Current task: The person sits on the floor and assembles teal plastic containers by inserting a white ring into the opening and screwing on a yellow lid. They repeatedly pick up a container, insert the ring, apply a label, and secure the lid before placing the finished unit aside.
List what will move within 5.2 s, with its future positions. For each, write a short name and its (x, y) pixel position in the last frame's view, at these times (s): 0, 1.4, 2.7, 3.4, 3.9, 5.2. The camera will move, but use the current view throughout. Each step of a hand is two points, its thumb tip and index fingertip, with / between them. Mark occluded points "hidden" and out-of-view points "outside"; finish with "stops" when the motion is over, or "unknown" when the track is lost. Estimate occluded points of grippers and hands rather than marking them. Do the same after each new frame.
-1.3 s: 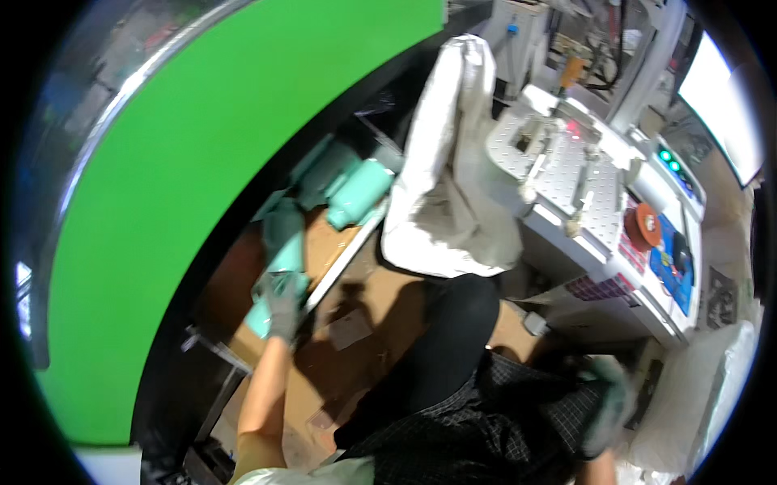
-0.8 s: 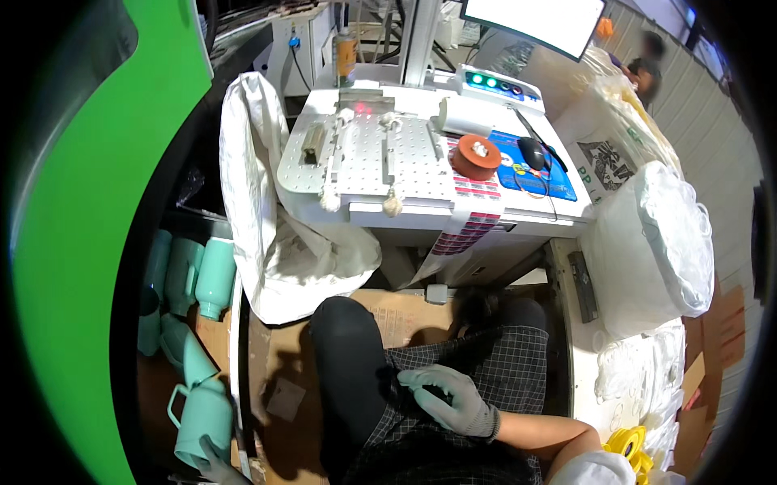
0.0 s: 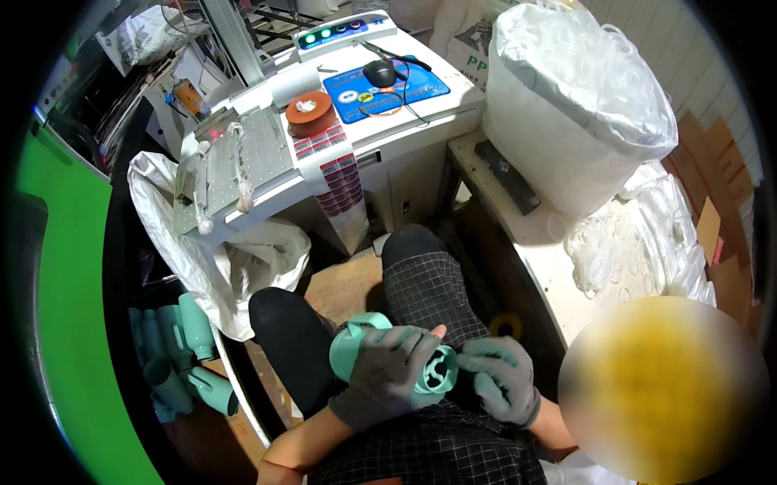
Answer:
teal plastic container with handle: (382, 358) (368, 342) (355, 332) (362, 342) (346, 331) (464, 263)
left hand: (442, 385)/(442, 328) (389, 376)/(387, 325) (365, 378)/(337, 363) (384, 373)/(383, 360) (353, 341)/(349, 327) (344, 211)/(326, 201)
right hand: (472, 378)/(463, 362) (512, 253)/(517, 243) (370, 371)/(372, 358) (404, 394)/(387, 370) (383, 380)/(379, 357) (493, 342)/(541, 283)

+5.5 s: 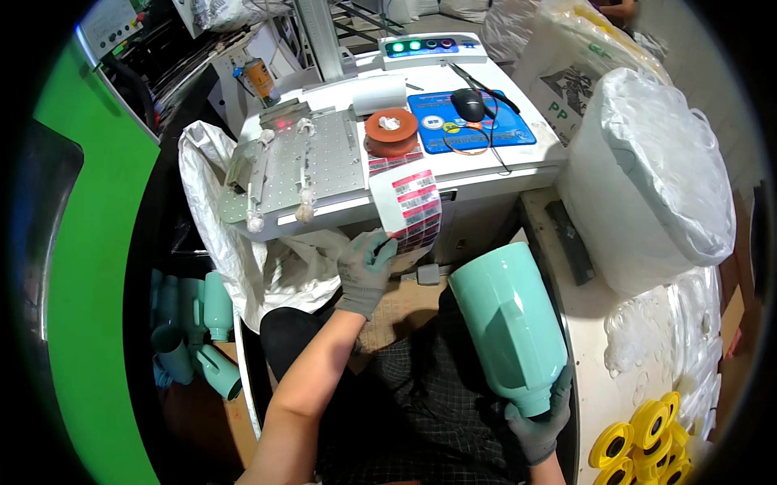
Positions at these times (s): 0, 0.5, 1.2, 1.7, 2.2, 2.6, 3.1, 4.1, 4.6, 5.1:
teal plastic container with handle: (510, 327) (506, 330) (508, 330) (477, 287) (265, 132) (270, 130) (265, 136) stops
teal plastic container with handle: (218, 371) (218, 371) (218, 371) (218, 371) (218, 371) (218, 371) (218, 371) (360, 337) (400, 386) (375, 404)
small red barcode sticker: hidden hidden (473, 303) (442, 245) hidden hidden hidden hidden hidden hidden
left hand: (392, 243)/(386, 232) (384, 243)/(381, 231) (457, 304)/(465, 302) (407, 317)/(393, 316) (401, 337)/(392, 332) (415, 344)/(407, 337) (307, 349)/(286, 340) (322, 412)/(314, 396) (405, 429)/(404, 343) (445, 432)/(450, 365)
right hand: (506, 405)/(568, 358) (500, 406)/(549, 374) (499, 406)/(542, 380) (490, 374)/(528, 341) (305, 185)/(255, 162) (288, 176)/(257, 160) (289, 225)/(251, 180) (374, 324)/(375, 299) (479, 356)/(464, 334) (447, 419)/(447, 401)

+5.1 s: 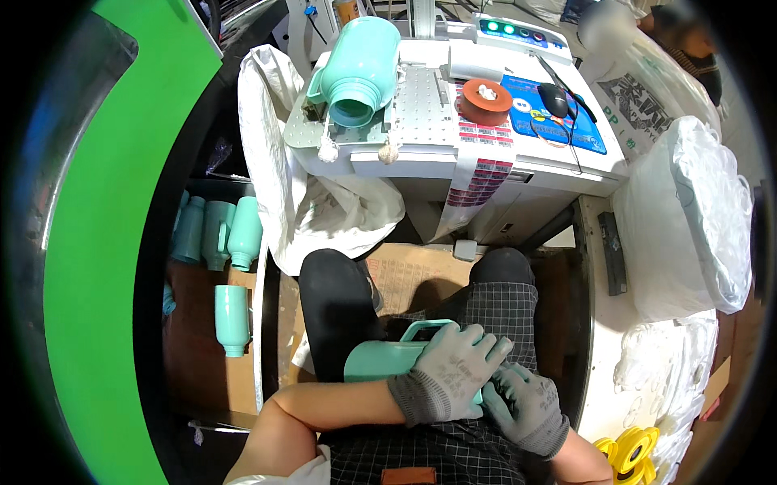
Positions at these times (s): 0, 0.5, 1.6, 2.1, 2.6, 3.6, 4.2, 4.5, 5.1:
teal plastic container with handle: (401, 367) (418, 357) (414, 350) (447, 351) (436, 340) (439, 361) (496, 375) (557, 315) (550, 323)
strip of red barcode labels: (481, 173) (481, 173) (481, 173) (481, 173) (481, 173) (481, 173) (481, 173) (465, 171) (498, 180)
translucent white ring: hidden hidden (634, 415) (490, 324) (467, 334) hidden hidden hidden hidden
left hand: (478, 408)/(501, 340) (454, 392)/(455, 323) (440, 381)/(478, 328) (464, 373)/(495, 352) (455, 375)/(478, 346) (441, 345)/(451, 326) (485, 314)/(475, 289) (444, 209)/(428, 191) (469, 221)/(467, 210)
right hand: (489, 394)/(492, 375) (529, 402)/(536, 390) (626, 416)/(628, 419) (473, 363)/(477, 345) (444, 386)/(444, 357) (427, 389)/(451, 377) (557, 396)/(550, 384) (532, 396)/(596, 351) (513, 394)/(578, 367)

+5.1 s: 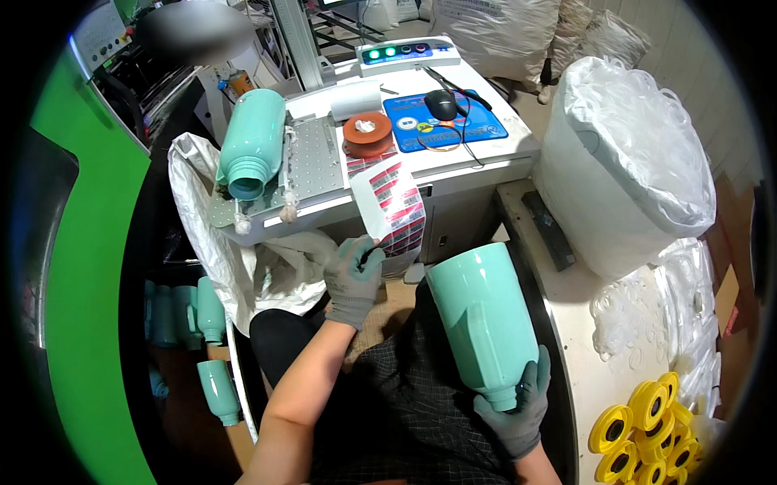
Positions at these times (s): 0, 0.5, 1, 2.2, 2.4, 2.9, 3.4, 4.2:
teal plastic container with handle: (253, 142) (253, 142) (253, 142) (261, 307) (295, 390) (331, 388) (353, 391) (355, 389)
teal plastic container with handle: (484, 324) (478, 330) (481, 329) (323, 136) (241, 147) (252, 137) stops
left hand: (379, 252)/(373, 243) (427, 303)/(435, 305) (429, 300)/(439, 300) (298, 374)/(268, 358) (349, 407)/(306, 354) (374, 404)/(350, 352) (320, 389)/(324, 347) (307, 386)/(300, 349)
right hand: (476, 400)/(530, 358) (467, 407)/(506, 376) (471, 404)/(520, 370) (370, 224)/(343, 159) (281, 192)/(239, 169) (264, 184)/(238, 164) (317, 304)/(321, 263) (493, 385)/(500, 388)

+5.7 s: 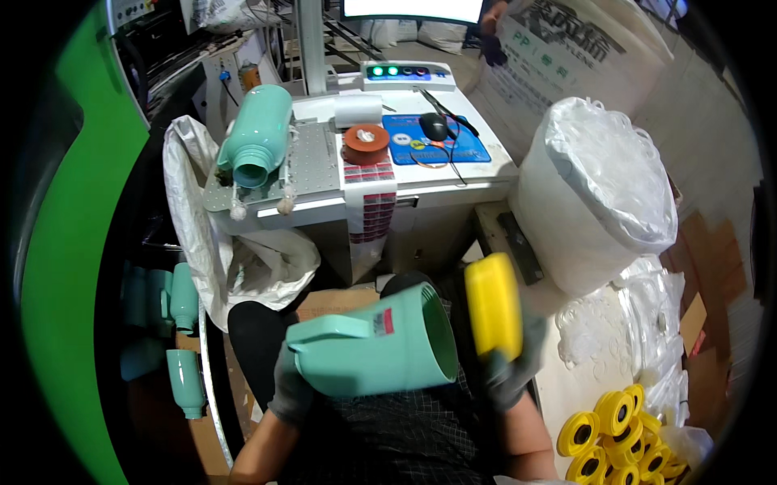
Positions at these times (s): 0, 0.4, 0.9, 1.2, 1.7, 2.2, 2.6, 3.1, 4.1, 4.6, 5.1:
teal plastic container with handle: (374, 346) (383, 342) (386, 356) (388, 355) (400, 372) (439, 371) (495, 370) (639, 311) hidden hidden (666, 346)
teal plastic container with handle: (186, 382) (186, 382) (186, 382) (186, 382) (186, 382) (186, 382) (186, 382) (186, 382) (277, 384) (337, 378) (347, 400)
yellow screw-on lid: (493, 306) (469, 320) (467, 343) (475, 347) (491, 387) (496, 328) (521, 344) (602, 371) hidden hidden (640, 354)
small red barcode sticker: (384, 323) (397, 318) (405, 333) (416, 348) (421, 396) hidden hidden hidden hidden hidden hidden
left hand: (305, 336)/(324, 330) (319, 333)/(339, 318) (319, 336)/(339, 329) (300, 338)/(312, 341) (315, 338)/(321, 335) (303, 372)/(315, 349) (398, 381)/(379, 328) (446, 345)/(429, 273) (201, 275)/(190, 267) (347, 409)/(357, 384) (392, 382)/(390, 364)
right hand: (487, 350)/(514, 303) (447, 372)/(476, 315) (462, 394)/(473, 343) (470, 398)/(480, 348) (540, 310)/(504, 269) (514, 337)/(488, 334) (532, 350)/(509, 344) (626, 367)/(620, 347) (379, 336)/(372, 318) (376, 393)/(376, 358) (408, 414)/(406, 385)

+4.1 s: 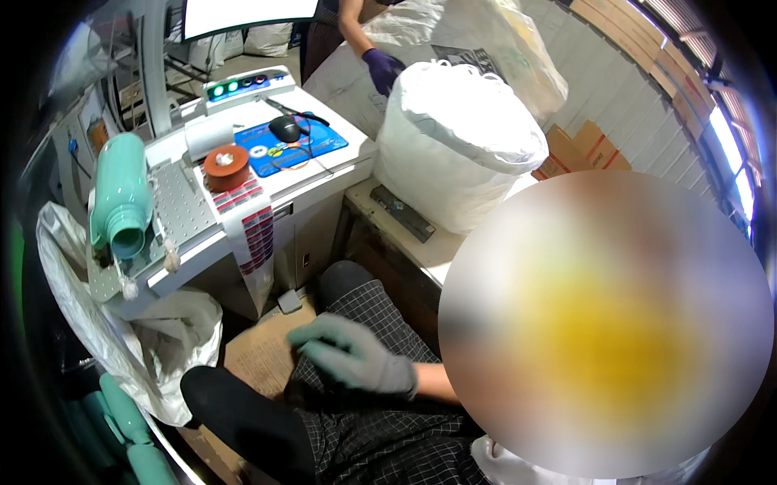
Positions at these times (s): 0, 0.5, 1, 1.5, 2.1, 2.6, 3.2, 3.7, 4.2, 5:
teal plastic container with handle: (268, 447) (326, 403) (354, 407) (323, 414) (290, 405) (321, 382) (322, 380) (318, 368) (313, 369) (322, 401)
translucent white ring: hidden hidden hidden hidden hidden hidden hidden (327, 363) (309, 358) (327, 381)
left hand: (121, 380)/(109, 378) (327, 433)/(320, 404) (346, 385)/(334, 370) (333, 362)/(318, 366) (235, 410)/(246, 411) (342, 405)/(307, 359) (326, 403)/(296, 342) (342, 389)/(330, 367) (337, 402)/(325, 372) (307, 375)/(303, 366)
right hand: (310, 348)/(294, 335) (339, 403)/(317, 373) (380, 404)/(360, 381) (397, 409)/(394, 403) (388, 308)/(368, 295) (307, 364)/(287, 346) (471, 254)/(473, 252) (328, 343)/(319, 330) (353, 408)/(323, 382) (340, 412)/(337, 389)

